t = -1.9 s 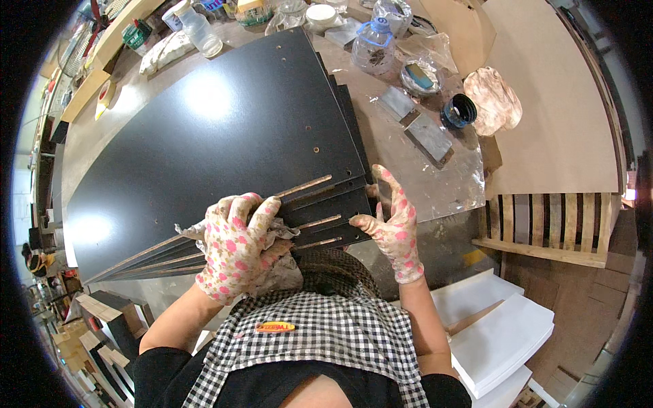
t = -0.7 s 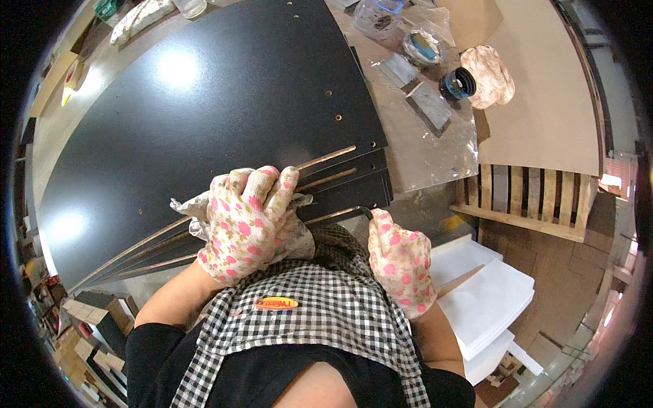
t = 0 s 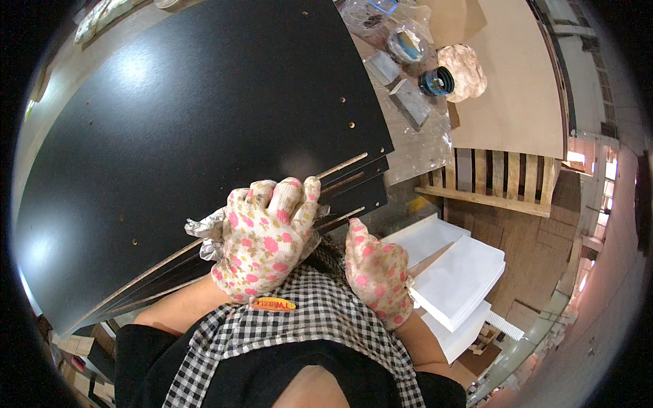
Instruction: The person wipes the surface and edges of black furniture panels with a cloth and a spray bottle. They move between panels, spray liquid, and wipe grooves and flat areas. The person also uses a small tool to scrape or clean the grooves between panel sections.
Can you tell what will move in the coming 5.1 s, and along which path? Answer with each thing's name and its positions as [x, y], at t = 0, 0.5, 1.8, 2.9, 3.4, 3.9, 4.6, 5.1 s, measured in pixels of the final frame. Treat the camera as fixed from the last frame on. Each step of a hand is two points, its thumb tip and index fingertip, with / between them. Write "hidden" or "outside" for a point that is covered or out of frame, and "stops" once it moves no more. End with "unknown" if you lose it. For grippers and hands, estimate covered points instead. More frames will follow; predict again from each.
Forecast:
crumpled grey-white cloth: [210, 231] [210, 229] [212, 231] [211, 229] [314, 194] [224, 255] stops
small metal scraper blade: [350, 221] [364, 214] [367, 211] [362, 210] [424, 189] [360, 203] stops
left hand: [302, 228]/[312, 180] [299, 225]/[311, 178] [298, 233]/[316, 184] [297, 226]/[309, 180] [366, 223]/[373, 205] [305, 249]/[306, 237] stops
right hand: [354, 242]/[358, 223] [359, 239]/[364, 223] [367, 236]/[377, 212] [360, 241]/[366, 215] [426, 204]/[420, 191] [375, 203]/[369, 196] [377, 200]/[372, 199] [382, 197]/[380, 196]

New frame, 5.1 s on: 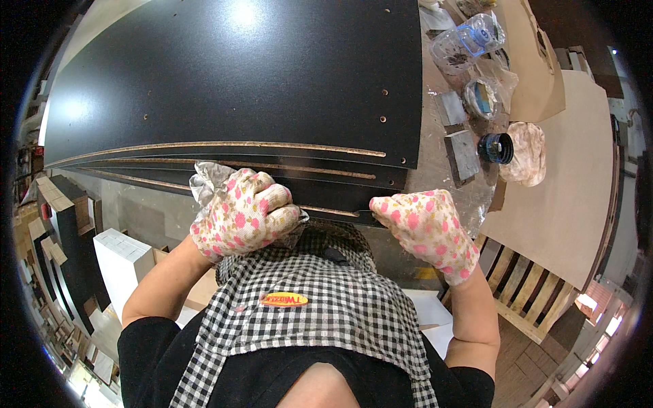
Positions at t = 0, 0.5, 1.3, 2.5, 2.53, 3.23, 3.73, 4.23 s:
crumpled grey-white cloth: [209, 184] [243, 189] [235, 179] [307, 218] [307, 218] [313, 199] [237, 159] [238, 176]
small metal scraper blade: [364, 211] [409, 205] [401, 221] [408, 186] [409, 184] [410, 178] [398, 177] [372, 207]
black grooved furniture panel: [243, 76] [243, 76] [243, 76] [269, 40] [269, 39] [276, 20] [245, 52] [245, 52]
black grooved furniture panel: [309, 169] [309, 169] [309, 169] [366, 146] [367, 146] [376, 114] [306, 139] [306, 139]
black grooved furniture panel: [324, 199] [324, 199] [324, 199] [363, 170] [363, 170] [368, 135] [316, 165] [316, 165]
black grooved furniture panel: hidden hidden hidden [358, 198] [358, 198] [369, 164] [351, 178] [351, 178]
left hand: [284, 229]/[296, 213] [319, 227]/[345, 208] [316, 222]/[320, 204] [318, 181]/[333, 169] [318, 182]/[333, 169] [318, 150]/[333, 137] [313, 201]/[329, 176] [316, 226]/[319, 197]
right hand: [387, 219]/[385, 215] [412, 217]/[410, 206] [368, 228]/[403, 196] [391, 187]/[394, 183] [392, 184]/[396, 180] [391, 176]/[395, 174] [384, 187]/[394, 174] [383, 222]/[383, 200]

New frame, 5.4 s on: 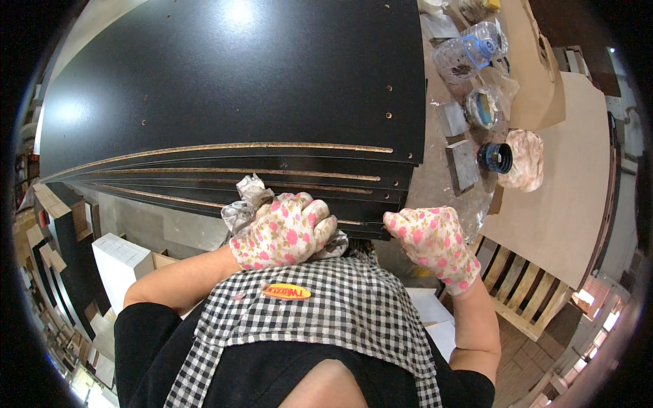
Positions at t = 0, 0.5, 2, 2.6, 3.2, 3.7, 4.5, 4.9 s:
crumpled grey-white cloth: [247, 205] [247, 203] [238, 191] [242, 188] [241, 181] [200, 188] [209, 185] [210, 182]
small metal scraper blade: [379, 223] [375, 222] [373, 238] [358, 243] [393, 244] [428, 244] [408, 237] [368, 241]
left hand: [320, 242]/[334, 221] [319, 240]/[335, 221] [296, 254]/[315, 238] [284, 259]/[311, 245] [285, 250]/[308, 241] [268, 222]/[284, 207] [283, 212]/[301, 192] [286, 219]/[301, 196]
right hand: [397, 232]/[389, 223] [397, 231]/[387, 223] [376, 252]/[376, 248] [355, 247]/[342, 247] [392, 254]/[377, 247] [418, 247]/[422, 235] [400, 240]/[412, 225] [363, 252]/[371, 245]

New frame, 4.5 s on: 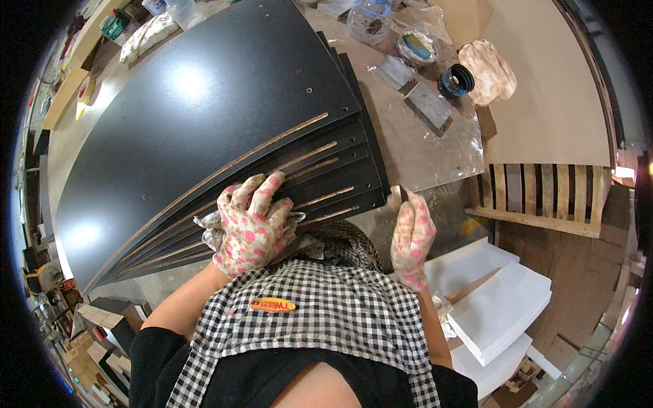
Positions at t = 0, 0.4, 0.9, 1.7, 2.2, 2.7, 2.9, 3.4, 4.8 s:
small metal scraper blade: [402, 195] [370, 217] [367, 226] [370, 219] [363, 208] [362, 203] [372, 199] [359, 206] [424, 210]
left hand: [284, 226]/[287, 201] [289, 231]/[290, 205] [289, 236]/[295, 213] [287, 237]/[294, 211] [287, 232]/[289, 212] [287, 226]/[287, 211] [288, 224]/[286, 211] [291, 230]/[288, 210] [286, 249]/[290, 231]
right hand: [396, 201]/[400, 183] [371, 229]/[374, 219] [368, 229]/[357, 235] [380, 233]/[371, 212] [381, 205]/[366, 201] [383, 202]/[376, 197] [393, 199]/[385, 197] [382, 202]/[373, 198] [399, 219]/[407, 199]

